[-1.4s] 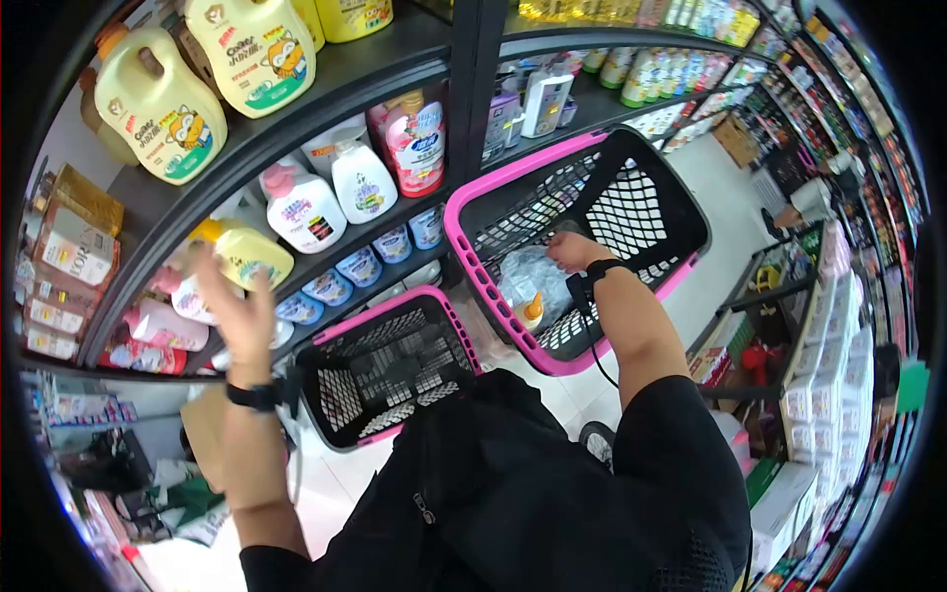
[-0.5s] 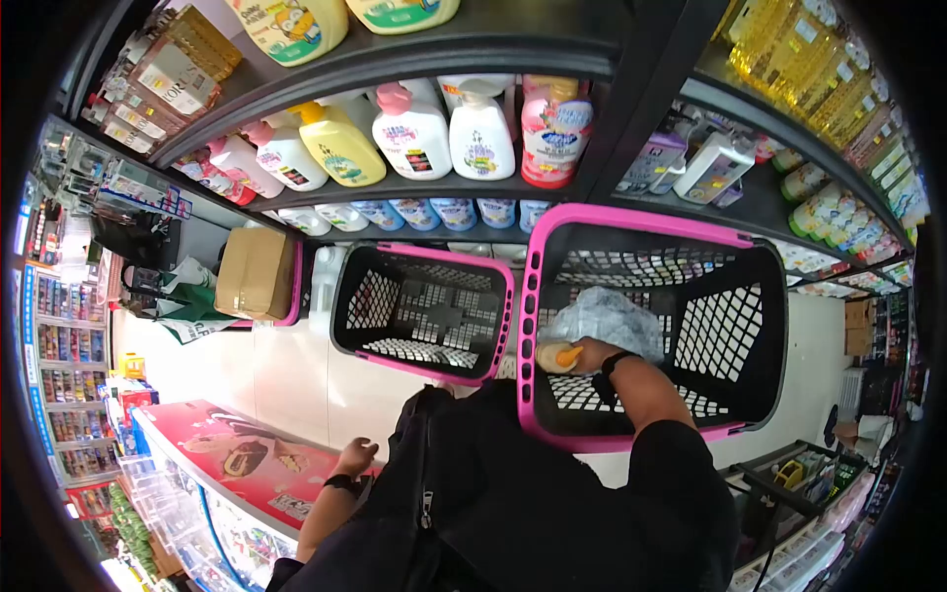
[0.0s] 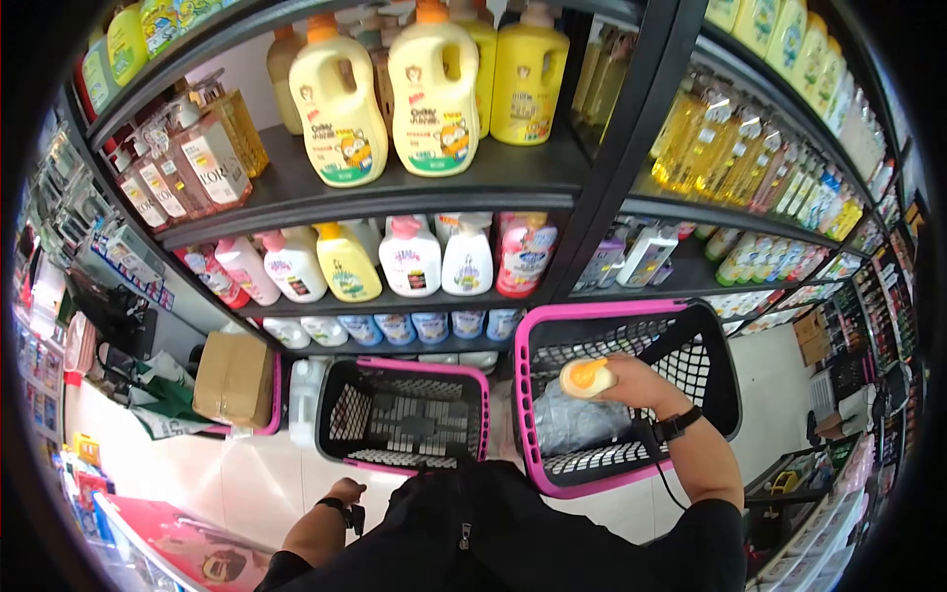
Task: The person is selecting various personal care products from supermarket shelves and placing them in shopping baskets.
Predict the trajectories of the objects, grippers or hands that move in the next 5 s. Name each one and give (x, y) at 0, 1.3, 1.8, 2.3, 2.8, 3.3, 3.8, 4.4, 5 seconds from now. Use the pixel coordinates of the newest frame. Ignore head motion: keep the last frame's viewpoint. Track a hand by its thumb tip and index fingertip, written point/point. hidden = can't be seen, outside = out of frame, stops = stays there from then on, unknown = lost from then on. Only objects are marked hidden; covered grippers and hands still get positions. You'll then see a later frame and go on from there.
cream jug with orange cap: (587, 377) (533, 104) (528, 98) (533, 98) (586, 107) stops
black shopping basket with pink handles: (624, 394) (624, 394) (624, 394) (624, 394) (624, 394) (622, 394) (643, 406) (644, 404) (636, 398)
left hand: (364, 484)/(359, 495) (497, 222)/(488, 185) (388, 345)/(394, 334) (355, 394)/(359, 386) (345, 423)/(351, 417) (411, 452)/(417, 448) (540, 437)/(524, 412) (544, 441)/(521, 413) (551, 445)/(521, 416)
right hand: (597, 399)/(592, 379) (561, 47)/(556, 54) (551, 59)/(551, 48) (558, 59)/(565, 40) (525, 197)/(574, 164) (600, 463)/(616, 454) (647, 506)/(659, 496) (589, 586)/(590, 587) (742, 435)/(748, 430)

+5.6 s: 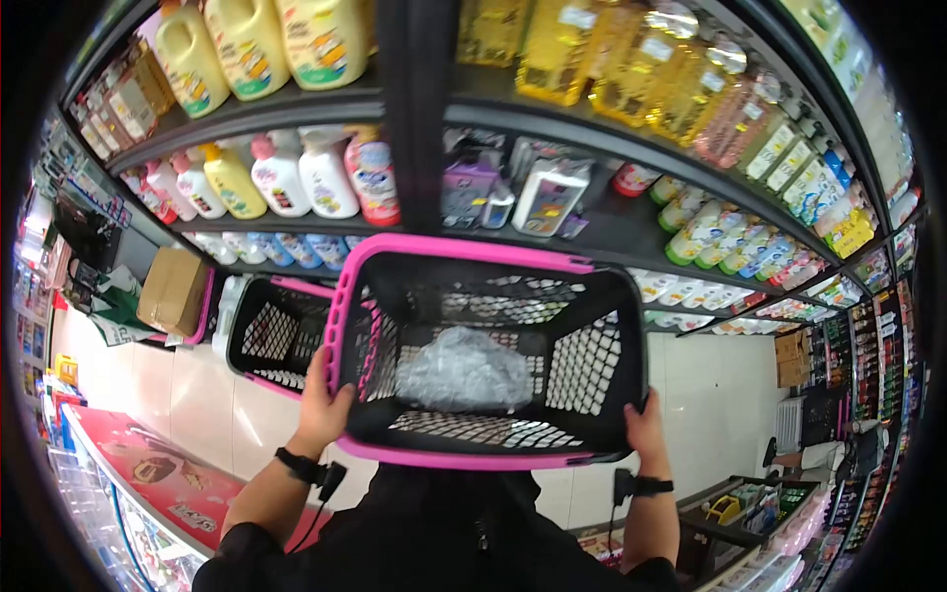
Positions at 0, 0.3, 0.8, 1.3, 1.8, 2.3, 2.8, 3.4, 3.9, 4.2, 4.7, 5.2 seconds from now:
black shopping basket with pink handles: (485, 352) (505, 356) (504, 349) (509, 357) (515, 355) (506, 352) (493, 355) stops
clear yellow pump bottle: (559, 47) (559, 47) (559, 47) (559, 47) (555, 30) (589, 46) (617, 339) (576, 396) (502, 387) (460, 359) (415, 328) (414, 326)
left hand: (347, 390)/(323, 348) (349, 389)/(323, 348) (350, 386)/(320, 359) (449, 286)/(440, 232) (578, 45)/(549, 12) (619, 67)/(595, 41) (650, 370)/(630, 323) (579, 384)/(573, 335) (507, 390)/(498, 367) (450, 347)/(445, 345) (425, 323)/(407, 315) (421, 320)/(399, 311)
right hand: (629, 407)/(647, 385) (630, 412)/(649, 385) (629, 416)/(650, 387) (627, 417)/(650, 386) (630, 417)/(651, 389) (633, 416)/(646, 391) (644, 403)/(660, 343) (583, 431)/(576, 387) (555, 426)/(560, 388) (563, 439)/(571, 418) stops

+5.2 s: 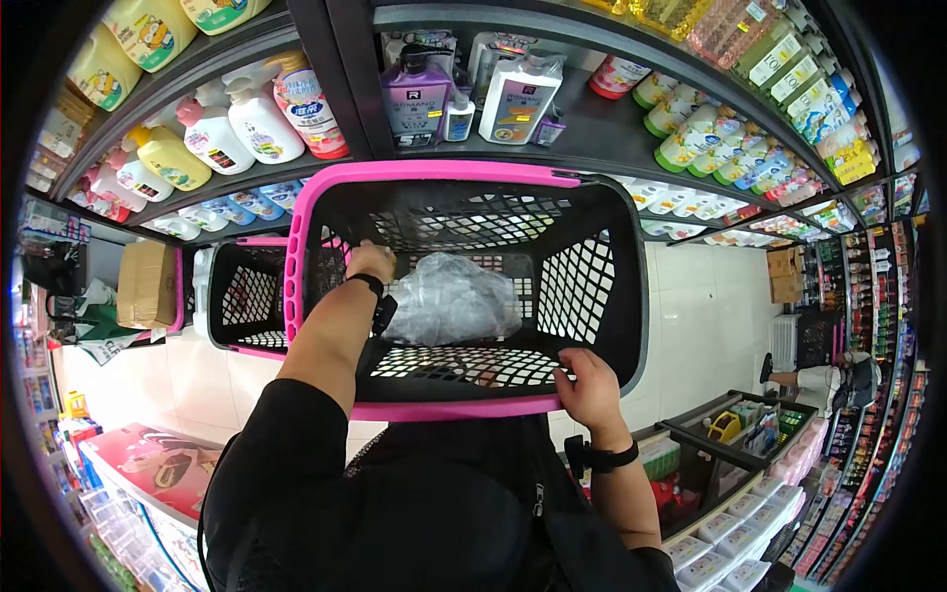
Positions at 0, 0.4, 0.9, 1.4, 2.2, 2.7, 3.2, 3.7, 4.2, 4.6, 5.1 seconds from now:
clear yellow pump bottle: outside outside outside outside outside outside (603, 257) (482, 369) (444, 343) (418, 311) (400, 283)
left hand: (391, 254)/(367, 248) (388, 257)/(365, 245) (383, 261)/(369, 247) (379, 256)/(391, 238) (556, 85)/(551, 47) outside (590, 320)/(573, 229) (450, 371)/(426, 281) (415, 362)/(426, 313) (402, 321)/(408, 296) (381, 298)/(381, 278)
right hand: (559, 371)/(565, 356) (560, 373)/(565, 358) (559, 374)/(564, 359) (562, 373)/(567, 358) (557, 377)/(558, 360) (565, 377)/(562, 356) (611, 350)/(618, 294) (485, 382)/(493, 318) (447, 357)/(457, 303) (509, 388)/(519, 354) (526, 378)/(539, 359)

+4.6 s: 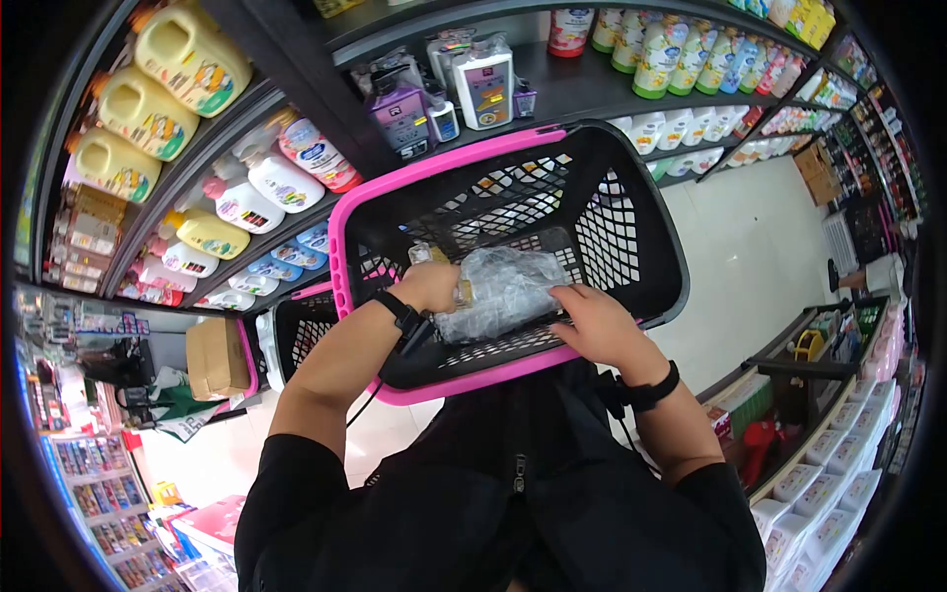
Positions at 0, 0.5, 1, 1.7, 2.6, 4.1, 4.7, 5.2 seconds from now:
clear yellow pump bottle: (460, 292) (440, 281) stops
clear yellow pump bottle: outside outside outside outside outside (644, 203) (549, 270) (464, 298)
left hand: (450, 307)/(450, 284) (430, 298)/(426, 281) (422, 280)/(421, 271) (429, 278)/(427, 272) outside (642, 255)/(615, 214) (526, 304)/(521, 234) (459, 305)/(459, 280)
right hand: (556, 329)/(554, 293) (572, 318)/(578, 296) (571, 318)/(578, 299) (568, 319)/(574, 304) (667, 324)/(658, 297) (659, 235)/(646, 175) (561, 306)/(566, 247) (571, 334)/(567, 298)

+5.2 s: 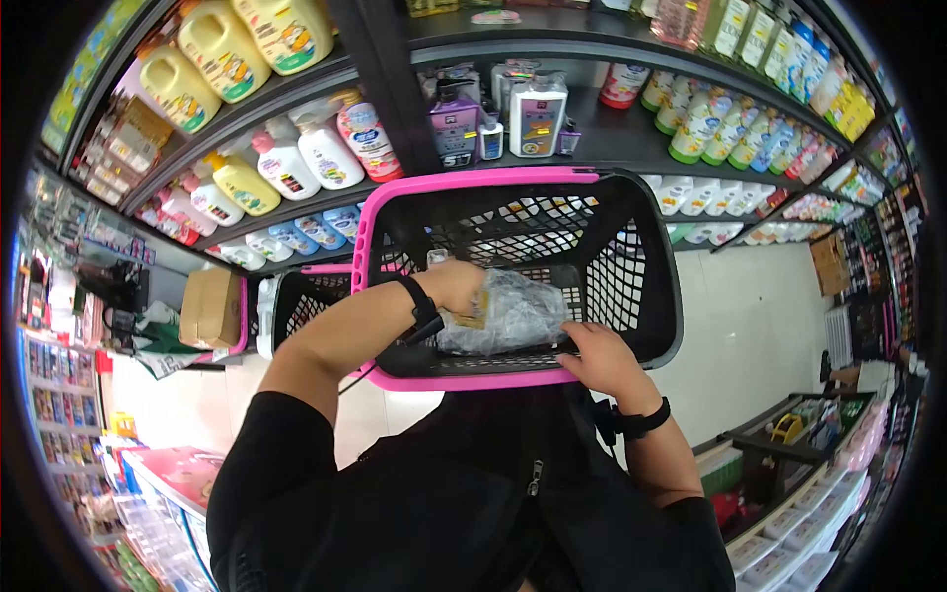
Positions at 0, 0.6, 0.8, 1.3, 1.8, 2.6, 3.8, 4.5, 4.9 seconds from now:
clear yellow pump bottle: (472, 306) (447, 303) stops
clear pink pump bottle: (678, 19) (678, 19) (678, 19) (678, 19) (678, 19) outside (648, 299) (483, 310) (457, 319)
left hand: (466, 311)/(471, 289) (434, 303)/(431, 293) (436, 304)/(433, 291) (438, 297)/(432, 294) (515, 257)/(485, 260) (693, 22)/(670, 1) (652, 308)/(642, 252) (476, 322)/(483, 295) (445, 337)/(444, 313)
right hand: (565, 358)/(568, 325) (581, 347)/(588, 335) (580, 348)/(587, 336) (580, 349)/(588, 343) (609, 349)/(613, 333) (722, 341)/(717, 332) (634, 322)/(630, 277) (603, 346)/(602, 320) (616, 334)/(617, 320)

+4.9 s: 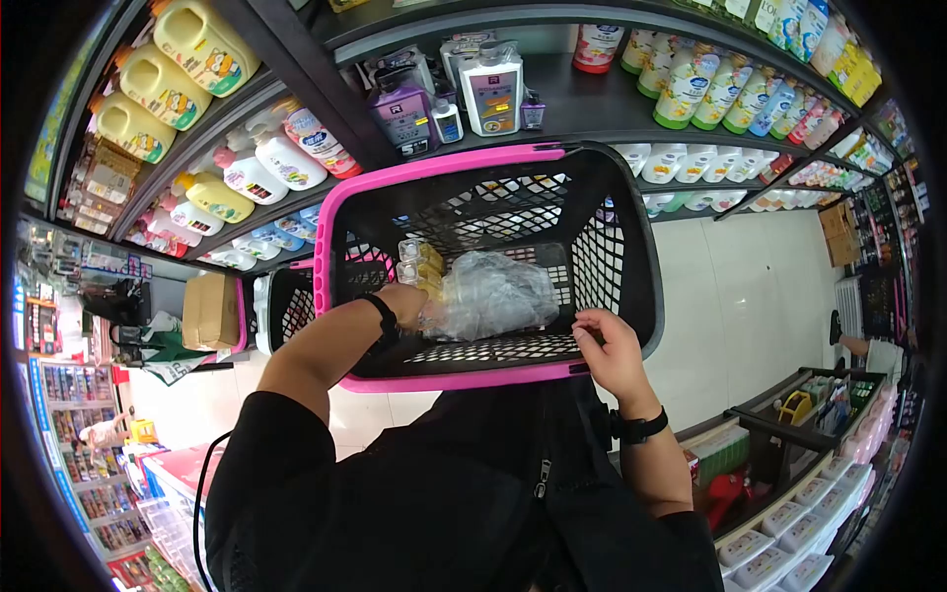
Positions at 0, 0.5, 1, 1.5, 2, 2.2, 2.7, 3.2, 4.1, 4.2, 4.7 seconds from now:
green L'Oreal pump bottle: outside outside outside outside outside outside outside outside (472, 307) (467, 305) (468, 314)
left hand: (415, 332)/(415, 306) (425, 330)/(414, 311) (439, 321)/(421, 315) (464, 323)/(461, 294) (602, 364)/(575, 336) (597, 361)/(562, 335) (600, 350)/(572, 337) (609, 366)/(584, 343) (465, 307)/(446, 285) (457, 304)/(436, 286) (459, 311)/(440, 302)
right hand: (579, 333)/(581, 317) (576, 331)/(578, 319) (578, 332)/(579, 321) (578, 340)/(575, 326) (736, 37)/(755, 20) outside outside outside (486, 335)/(467, 280) (479, 332)/(463, 277) (479, 345)/(466, 292)

